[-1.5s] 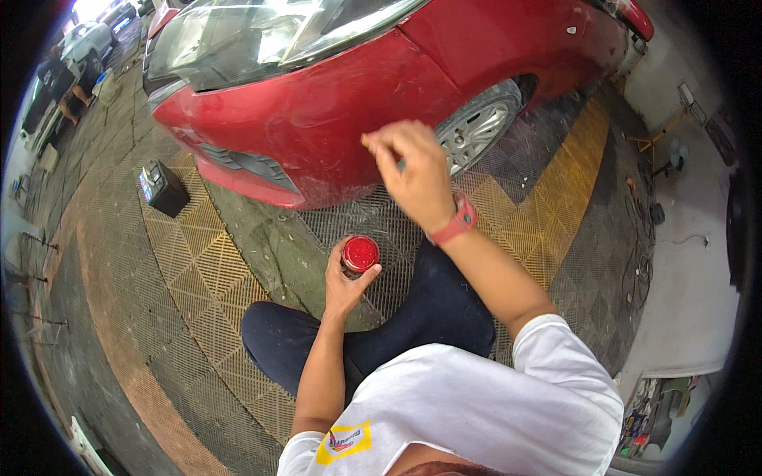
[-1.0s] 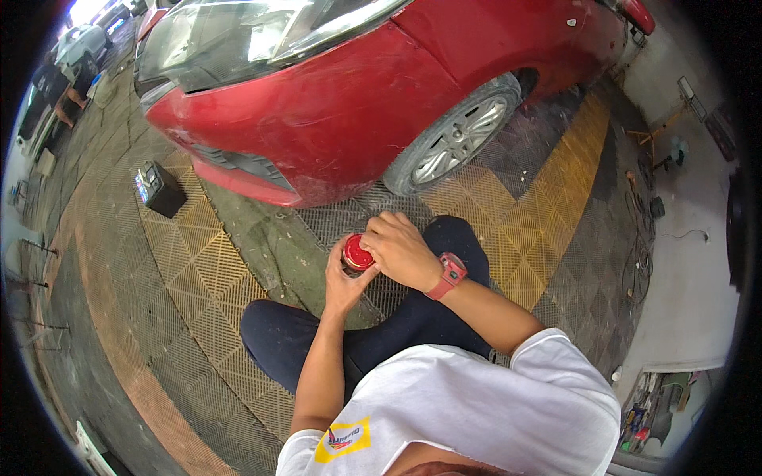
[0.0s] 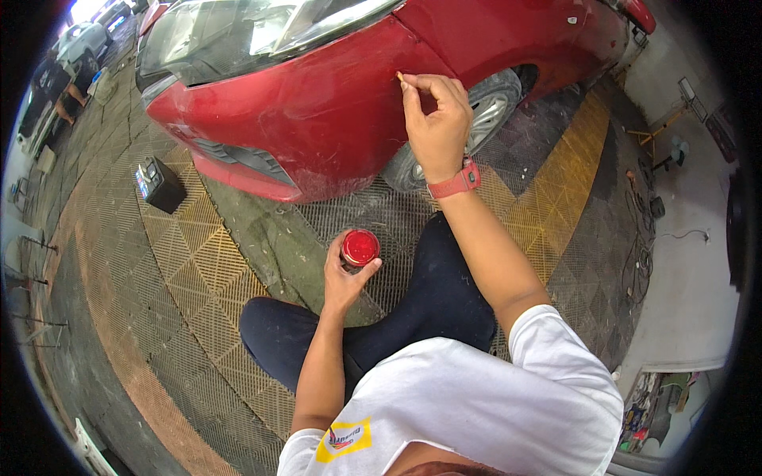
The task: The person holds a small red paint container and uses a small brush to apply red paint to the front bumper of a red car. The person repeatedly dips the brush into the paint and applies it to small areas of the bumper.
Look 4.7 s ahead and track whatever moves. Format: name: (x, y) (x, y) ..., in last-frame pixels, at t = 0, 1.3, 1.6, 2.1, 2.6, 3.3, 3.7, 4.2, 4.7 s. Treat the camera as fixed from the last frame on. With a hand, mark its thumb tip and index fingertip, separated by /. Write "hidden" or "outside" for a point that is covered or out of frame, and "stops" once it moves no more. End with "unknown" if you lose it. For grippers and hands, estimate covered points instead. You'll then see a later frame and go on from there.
small touch-up brush: (400, 76) hidden hidden (411, 85) (405, 86) (416, 83) (401, 84) (391, 120) hidden
right hand: (403, 87)/(402, 83) (372, 232)/(370, 231) (376, 222)/(375, 221) (417, 95)/(415, 90) (413, 94)/(411, 89) (418, 93)/(417, 87) (404, 96)/(404, 91) (400, 131)/(397, 127) (368, 249)/(366, 245)

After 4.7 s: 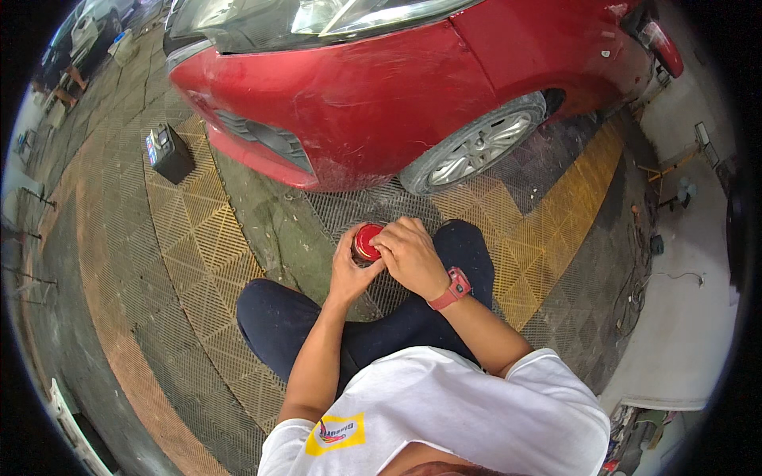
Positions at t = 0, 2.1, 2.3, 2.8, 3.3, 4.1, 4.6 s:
small touch-up brush: hidden (403, 48) (323, 66) (327, 59) (353, 48) (320, 51) (322, 55)
right hand: (380, 247)/(378, 242) (396, 55)/(403, 58) (328, 72)/(337, 73) (328, 66)/(337, 71) (352, 57)/(361, 60) (325, 52)/(336, 56) (327, 57)/(336, 61)

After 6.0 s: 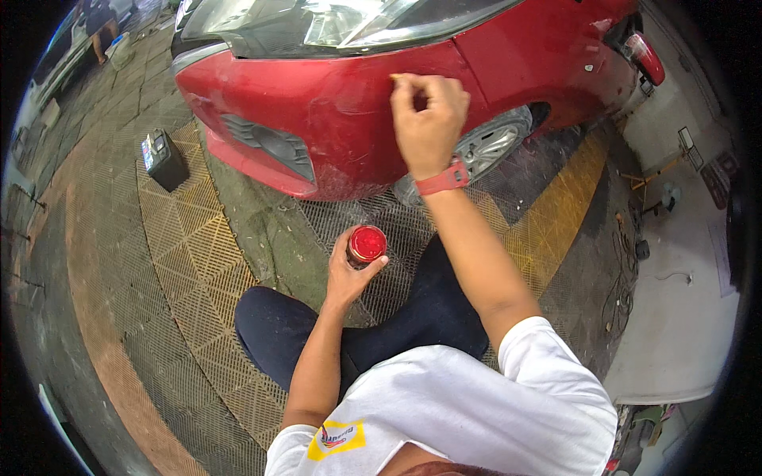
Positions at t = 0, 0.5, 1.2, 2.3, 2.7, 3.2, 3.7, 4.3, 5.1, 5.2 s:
small touch-up brush: (395, 77) (365, 125) (366, 241) (382, 81) (405, 71) (404, 68) (422, 57) (383, 61) (361, 66) (369, 62)
right hand: (401, 80)/(403, 82) (371, 134)/(376, 135) (374, 240)/(374, 236) (385, 85)/(390, 86) (402, 77)/(407, 79) (400, 75)/(405, 77) (414, 62)/(418, 66) (381, 67)/(387, 70) (361, 74)/(368, 77) (370, 69)/(377, 73)

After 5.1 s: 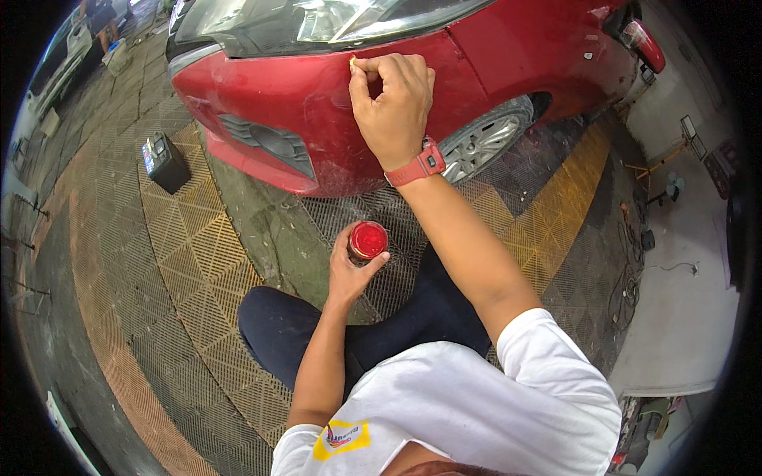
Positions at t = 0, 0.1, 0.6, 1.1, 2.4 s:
small touch-up brush: (354, 61) (362, 57) (346, 59) (443, 43) (403, 70)
right hand: (354, 69)/(361, 72) (363, 64)/(370, 67) (345, 68)/(352, 70) (439, 49)/(443, 53) (410, 75)/(415, 76)

